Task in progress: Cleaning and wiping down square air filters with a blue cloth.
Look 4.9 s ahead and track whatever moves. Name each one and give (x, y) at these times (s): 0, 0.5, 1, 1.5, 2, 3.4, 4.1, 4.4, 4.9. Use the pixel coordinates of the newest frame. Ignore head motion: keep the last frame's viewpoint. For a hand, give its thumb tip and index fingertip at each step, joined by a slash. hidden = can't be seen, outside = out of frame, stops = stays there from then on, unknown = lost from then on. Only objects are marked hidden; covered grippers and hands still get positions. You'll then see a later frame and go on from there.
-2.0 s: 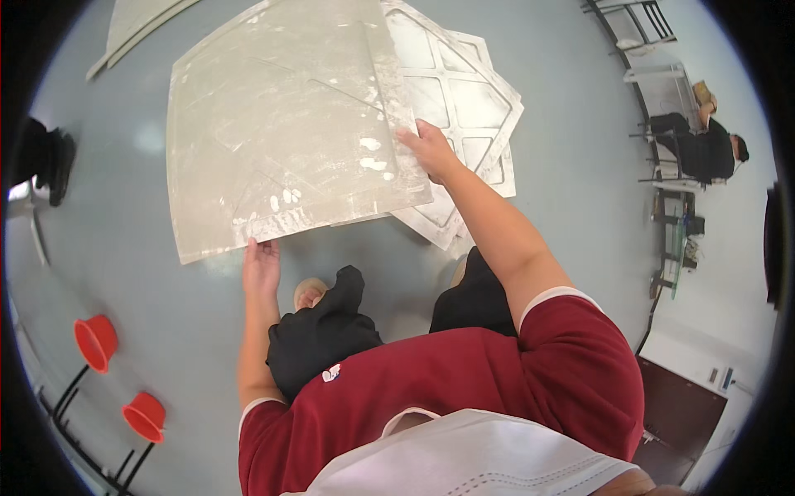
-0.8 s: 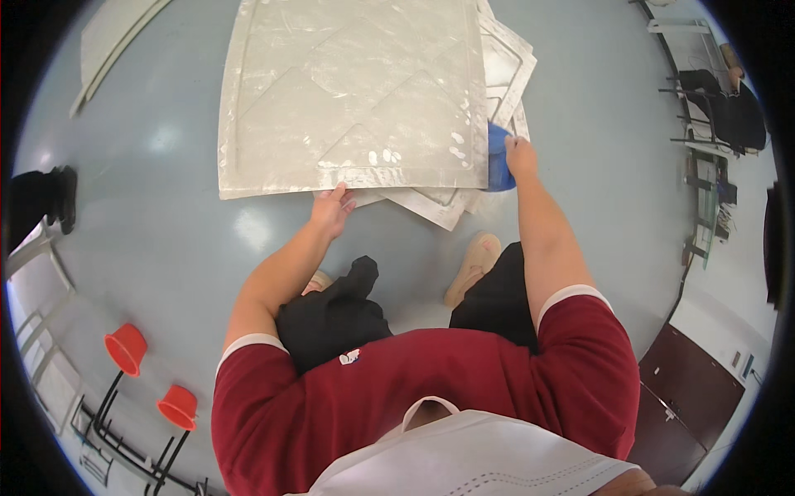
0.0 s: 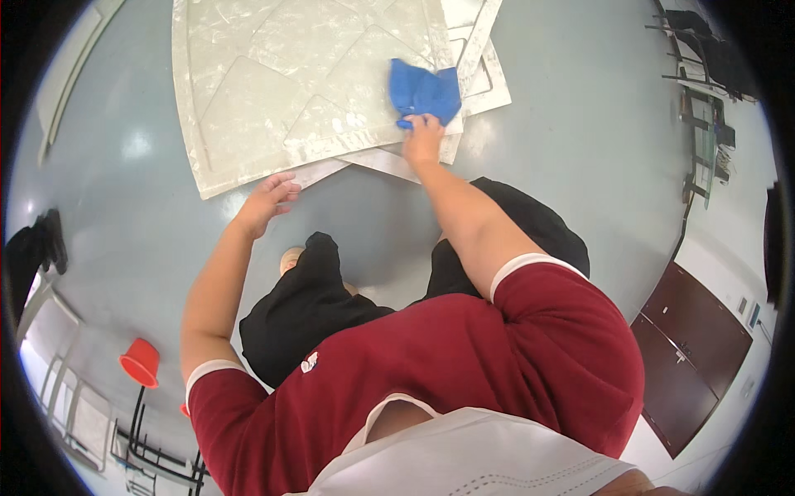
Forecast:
blue cloth: (424, 92) (467, 72) (443, 89) (413, 88) (372, 106) (443, 44) (355, 48) (245, 86) (124, 165)
left hand: (291, 184)/(294, 178) (371, 109)/(370, 96) (394, 50)/(383, 33) (455, 123)/(463, 92) (380, 140)/(400, 125) (464, 60)/(463, 30) (367, 63)/(372, 43) (251, 98)/(257, 77) (136, 152)/(129, 142)
right hand: (410, 133)/(407, 117) (485, 81)/(488, 71) (474, 117)/(478, 92) (537, 266)/(537, 263) (530, 244)/(528, 238) (531, 249)/(529, 245) (527, 262)/(525, 258) (532, 244)/(532, 238) (535, 236)/(534, 228)

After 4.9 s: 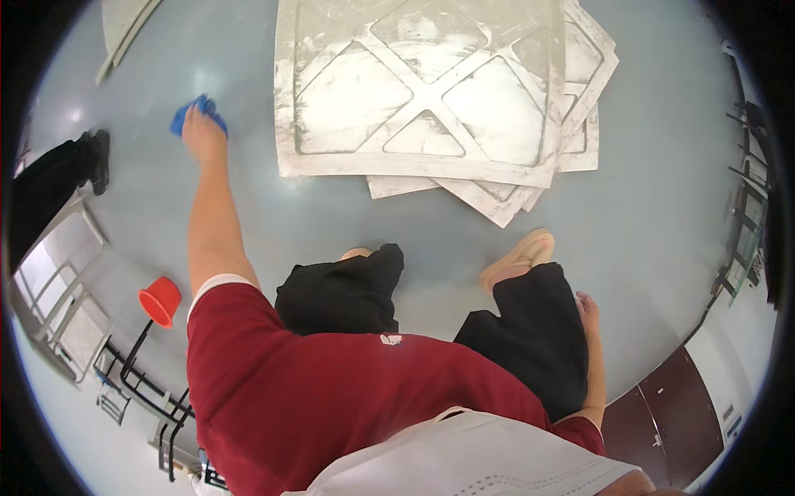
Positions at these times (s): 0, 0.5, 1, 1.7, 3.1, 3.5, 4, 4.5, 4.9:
blue cloth: (199, 115) (241, 118) (239, 129) (477, 23) (468, 42) (558, 32) (528, 8) (494, 20) (349, 33)
left hand: (215, 106)/(209, 93) (243, 124)/(234, 110) (252, 146)/(251, 127) (470, 34)/(484, 4) (250, 222)/(249, 210) (250, 216)/(250, 205) (266, 240)/(264, 229) (276, 156)/(270, 147) (397, 54)/(391, 25)
right hand: (577, 299)/(578, 291) (572, 308)/(572, 303) (568, 311)/(569, 306) (610, 233)/(615, 221) (443, 47)/(441, 36) (561, 38)/(572, 27) (520, 15)/(531, 8) (491, 17)/(498, 16) (451, 64)/(448, 43)

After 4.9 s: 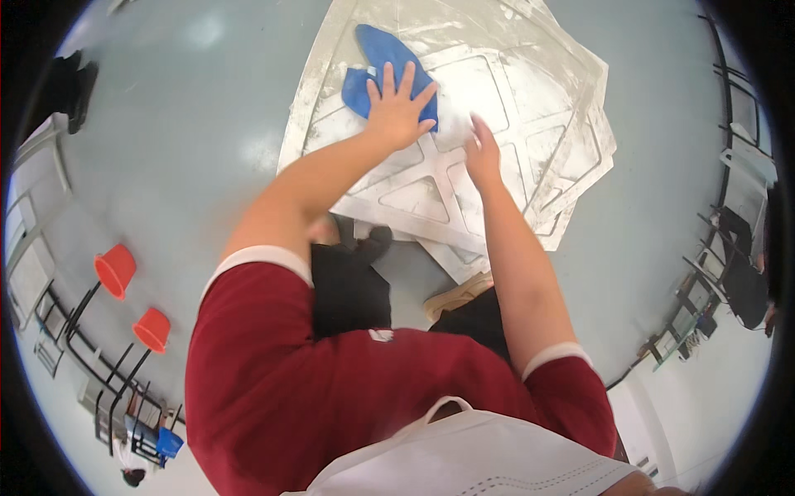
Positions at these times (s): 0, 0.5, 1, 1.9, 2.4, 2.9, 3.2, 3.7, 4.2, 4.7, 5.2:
blue cloth: (388, 74) (273, 32) (349, 9) (505, 7) outside outside outside (575, 49) (558, 39) (569, 81) outside
left hand: (424, 114)/(431, 83) (280, 51)/(286, 34) (339, 26)/(348, 6) (525, 35)/(538, 26) (348, 1)/outside outside outside (570, 60)/(578, 45) (553, 58)/(562, 40) (564, 104)/(570, 90) (340, 12)/outside
right hand: (468, 137)/(473, 114) (480, 218)/(498, 193) (474, 209)/(490, 186) (462, 214)/(483, 185) (471, 215)/(482, 187) (469, 214)/(486, 185) (465, 212)/(482, 185) (466, 209)/(479, 185) (464, 206)/(475, 184) (465, 209)/(475, 185) (466, 217)/(482, 185)

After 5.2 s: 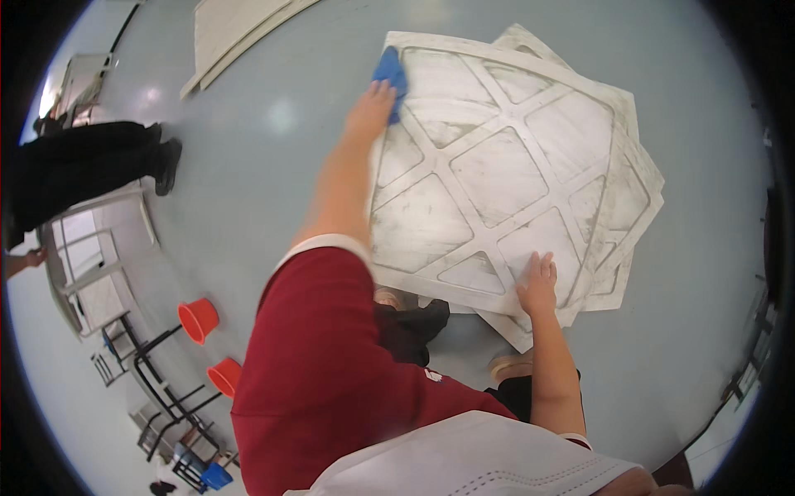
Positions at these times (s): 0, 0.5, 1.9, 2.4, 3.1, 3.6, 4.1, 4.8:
blue cloth: (390, 79) (392, 138) (556, 252) (634, 303) (630, 329) (660, 299) (685, 387) (649, 484)
left hand: (383, 106)/(391, 89) (395, 152)/(403, 136) (494, 201)/(494, 171) (404, 281)/(404, 228) (447, 277)/(453, 233) (411, 332)/(400, 300) outside outside

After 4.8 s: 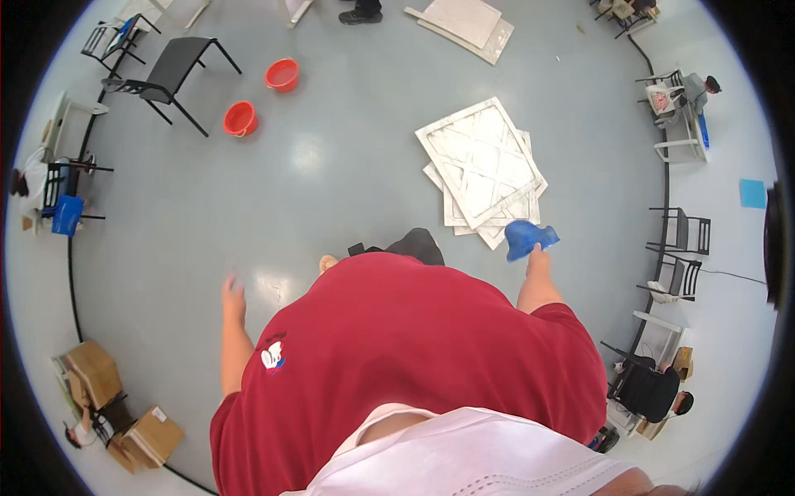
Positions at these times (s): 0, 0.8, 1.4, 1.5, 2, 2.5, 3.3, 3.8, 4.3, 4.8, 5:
blue cloth: (528, 238) (356, 120) (388, 112) (417, 128) (455, 206) (434, 206) (514, 62) (534, 65) (526, 28) (511, 11) (517, 8)
left hand: (240, 287)/(233, 274) (258, 353)/(252, 347) (237, 324)/(234, 322) (234, 322)/(231, 318) (190, 240)/(189, 234) (248, 77)/(249, 78) (352, 4)/(350, 5) outside outside (504, 14)/(504, 10) (508, 10)/(505, 11)
right hand: (539, 242)/(539, 252) (391, 85)/(383, 90) (423, 103)/(430, 107) (443, 128)/(445, 135) (490, 203)/(486, 208) (478, 219)/(471, 219) (544, 78)/(538, 78) (553, 70)/(547, 70) (537, 33)/(533, 35) (520, 10)/(516, 14) (526, 4)/(524, 8)

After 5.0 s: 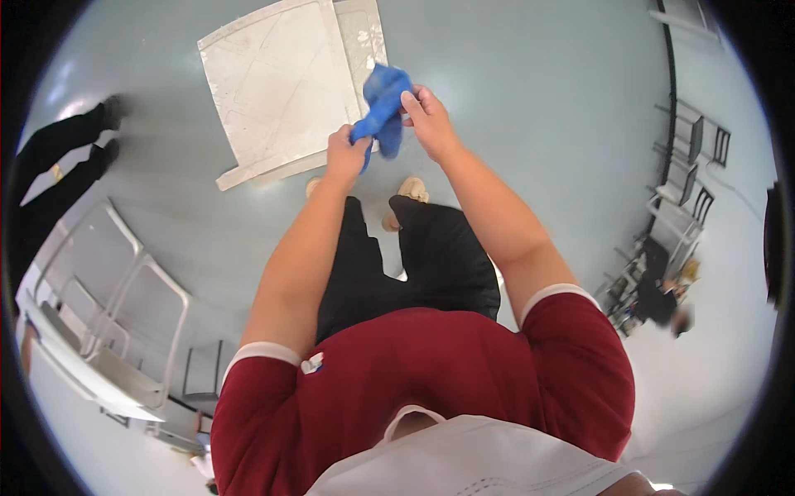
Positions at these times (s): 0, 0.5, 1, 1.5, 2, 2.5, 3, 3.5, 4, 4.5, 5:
blue cloth: (384, 108) (374, 42) (346, 2) (357, 99) (346, 26) (372, 69) (339, 153) (304, 151) (268, 139) (208, 253) (184, 325)
left hand: (367, 135)/(361, 129) (351, 98)/(356, 98) (422, 160)/(420, 160) (408, 184)/(401, 181) (404, 192)/(397, 188) (403, 211)/(395, 209) (439, 231)/(432, 230) (452, 226)/(446, 225) (561, 187)/(555, 188) (579, 262)/(575, 258) (502, 342)/(500, 334)
right hand: (402, 96)/(400, 89) (385, 33)/(374, 26) (356, 2)/outside (375, 101)/(366, 99) (363, 22)/(358, 17) (392, 74)/(381, 67) (349, 143)/(334, 143) (314, 152)/(307, 151) (258, 145)/(254, 134) (191, 266)/(181, 259) (168, 333)/(159, 317)

